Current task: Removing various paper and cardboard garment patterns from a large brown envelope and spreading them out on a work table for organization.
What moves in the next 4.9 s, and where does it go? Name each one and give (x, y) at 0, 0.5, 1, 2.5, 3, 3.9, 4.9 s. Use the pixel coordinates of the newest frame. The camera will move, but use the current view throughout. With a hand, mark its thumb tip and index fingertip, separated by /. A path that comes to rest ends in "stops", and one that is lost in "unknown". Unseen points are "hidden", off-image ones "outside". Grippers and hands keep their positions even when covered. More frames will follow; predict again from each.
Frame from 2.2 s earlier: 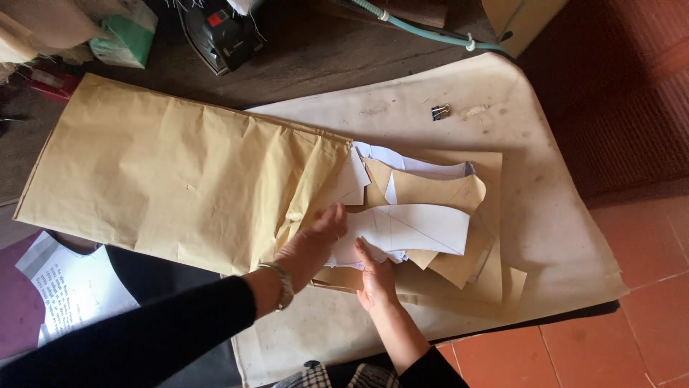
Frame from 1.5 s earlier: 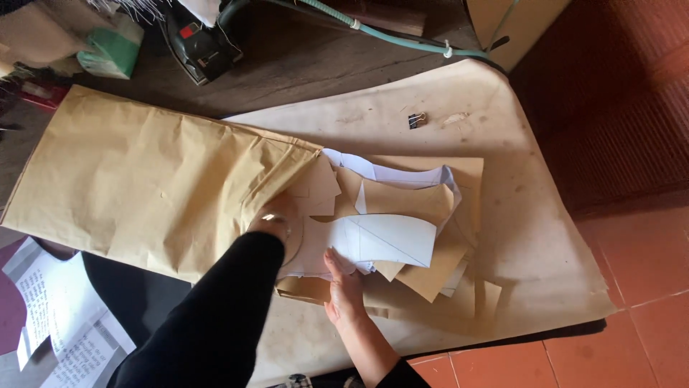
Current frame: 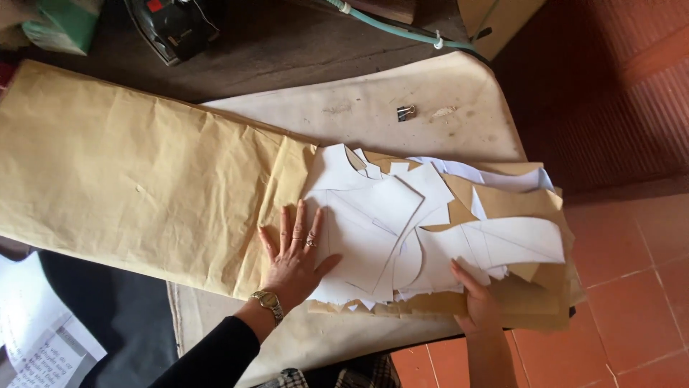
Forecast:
large brown envelope: (145, 178) (145, 178) (145, 178) (23, 182) (36, 179) (67, 202) (67, 202)
stack of white and brown paper patterns: (431, 237) (437, 238) (430, 234) (510, 220) (511, 228) (517, 250) (493, 244)
cardboard bodice patterns: hidden hidden hidden (293, 219) (293, 219) (312, 213) (65, 168)
left hand: (341, 255)/(321, 208) (346, 253)/(325, 208) (355, 262)/(343, 222) (151, 223)/(159, 200) (237, 222)/(252, 190) (265, 223)/(252, 221) outside
right hand: (446, 299)/(455, 265) (426, 289)/(414, 271) (386, 264)/(385, 257) (537, 305)/(542, 263) (512, 308)/(523, 276) (528, 292)/(535, 279) (502, 324)/(514, 291)

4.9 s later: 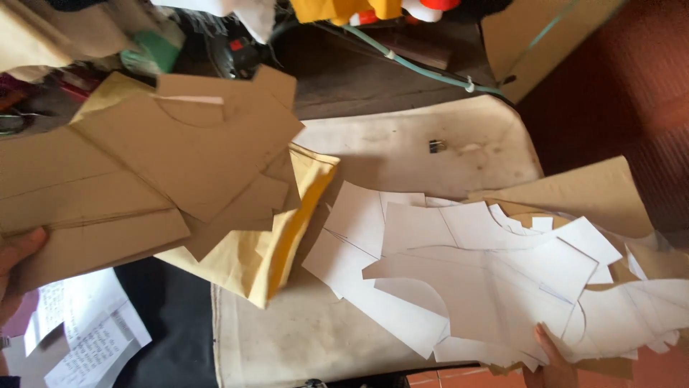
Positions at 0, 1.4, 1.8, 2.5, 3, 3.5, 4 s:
stack of white and brown paper patterns: (517, 278) (529, 267) (527, 265) (511, 249) (531, 266) (537, 267) (538, 275)
cardboard bodice patterns: (151, 172) (419, 243) (427, 247) (454, 284) (435, 254) (411, 245) (408, 218)
left hand: (45, 233)/(42, 207) (314, 255)/(322, 243) (335, 272)/(330, 253) (357, 306)/(358, 302) (341, 296)/(348, 276) (335, 290)/(338, 276) (331, 262)/(332, 244)
right hand: (524, 360)/(538, 328) (469, 313)/(469, 307) (466, 309)/(469, 300) (470, 309)/(464, 301) (466, 314)/(473, 295) (470, 307)/(478, 292) (477, 307)/(471, 300)

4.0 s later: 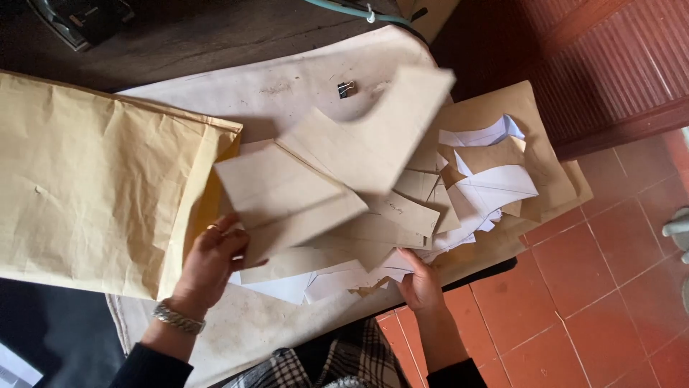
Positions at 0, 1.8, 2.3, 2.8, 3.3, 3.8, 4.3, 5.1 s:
large brown envelope: (86, 185) outside outside outside outside outside (35, 264) outside
stack of white and brown paper patterns: (452, 205) (410, 192) (398, 188) (384, 185) stops
cardboard bodice patterns: (328, 172) (402, 219) (384, 210) (304, 275) stops
left hand: (244, 237)/(244, 217) outside outside outside (146, 304)/(145, 285) (108, 344)/(147, 294) (215, 299)/(171, 253) (26, 289)/(31, 218)
right hand: (406, 248)/(400, 242) (410, 280)/(418, 246) (392, 242)/(387, 239) (286, 331)/(280, 287) (70, 225)/(75, 207) (45, 187)/(46, 176) (55, 202)/(54, 192) (254, 230)/(261, 216)

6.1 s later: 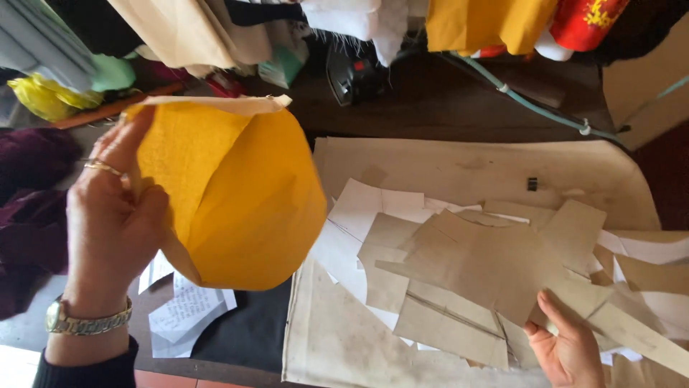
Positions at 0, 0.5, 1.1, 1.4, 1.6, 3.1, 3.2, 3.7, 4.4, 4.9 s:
large brown envelope: (221, 189) (209, 148) (308, 163) stops
small cardboard pattern with curved cutout: (479, 262) (481, 258) (506, 285) (464, 279) (409, 255) (604, 262) (628, 261) (604, 267) (487, 272) (480, 275)
long tapered cardboard pattern: (624, 323) (658, 342) outside (628, 315) (591, 303) hidden hidden hidden hidden hidden
rectangular cardboard pattern strips: hidden hidden hidden hidden hidden (405, 258) (408, 253) (456, 296) (410, 272) (410, 272)
left hand: (149, 194)/(156, 145) (199, 161)/(176, 172) (464, 256)/(446, 251) (409, 266)/(406, 262) (356, 240)/(357, 241) (351, 270)/(352, 262) (357, 271)/(358, 262) (393, 284)/(390, 271) (430, 295)/(430, 295) (419, 296)/(422, 295)
right hand: (542, 300)/(540, 293) (547, 297)/(548, 286) (581, 320)/(576, 309) (527, 295)/(523, 290) (517, 293)/(513, 289) (629, 308)/(638, 312) (649, 313)/(659, 312) (632, 314)/(639, 314) (530, 304)/(528, 309) (526, 306)/(525, 306)

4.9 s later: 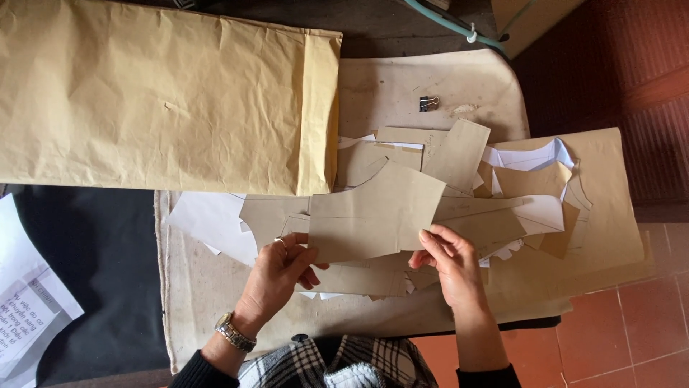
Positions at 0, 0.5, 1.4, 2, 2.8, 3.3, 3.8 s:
small cardboard pattern with curved cutout: (377, 213) (387, 274) (371, 275) (256, 236) (286, 234) (329, 229) (150, 268)
left hand: (314, 251)/(319, 248) (312, 253)/(321, 242) (319, 270)/(322, 265) (253, 267)/(252, 256) (249, 256)/(246, 245) (321, 276)/(312, 238) (144, 287)/(138, 273)
right hand: (421, 237)/(420, 237) (426, 257)/(424, 252) (403, 231)/(392, 205) (302, 298)/(303, 290) (332, 286)/(334, 299) (380, 280)/(372, 283) (391, 257)/(396, 237)

